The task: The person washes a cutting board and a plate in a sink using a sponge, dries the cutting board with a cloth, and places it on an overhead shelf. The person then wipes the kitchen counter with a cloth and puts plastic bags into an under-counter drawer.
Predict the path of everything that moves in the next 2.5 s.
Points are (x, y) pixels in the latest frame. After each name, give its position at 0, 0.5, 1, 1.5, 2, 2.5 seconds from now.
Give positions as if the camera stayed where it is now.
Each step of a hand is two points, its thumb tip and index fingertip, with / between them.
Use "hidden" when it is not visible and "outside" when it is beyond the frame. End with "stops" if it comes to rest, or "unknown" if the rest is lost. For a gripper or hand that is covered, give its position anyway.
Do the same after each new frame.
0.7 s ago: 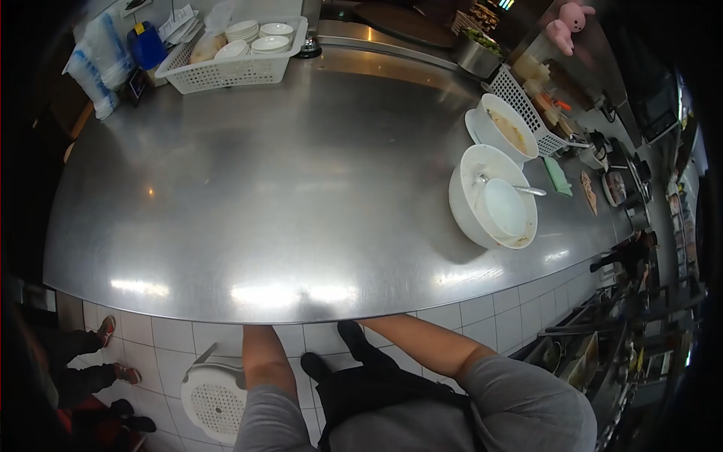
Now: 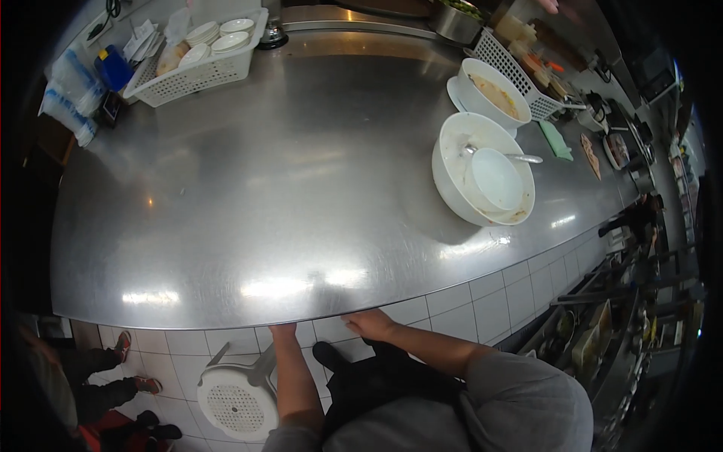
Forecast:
white soup bowl with spoon on a plate: (491, 96) (491, 96) (491, 96) (491, 96) (508, 114) (570, 171)
left hand: (263, 296)/(275, 284) (258, 283)/(266, 276) (286, 356)/(291, 350) (454, 238)/(445, 234) (457, 201)/(443, 200) (440, 142)/(427, 146)
right hand: (348, 322)/(347, 314) (351, 282)/(353, 272) (476, 346)/(481, 338) (531, 136)/(525, 138) (527, 144)/(527, 141) (575, 199)/(575, 198)

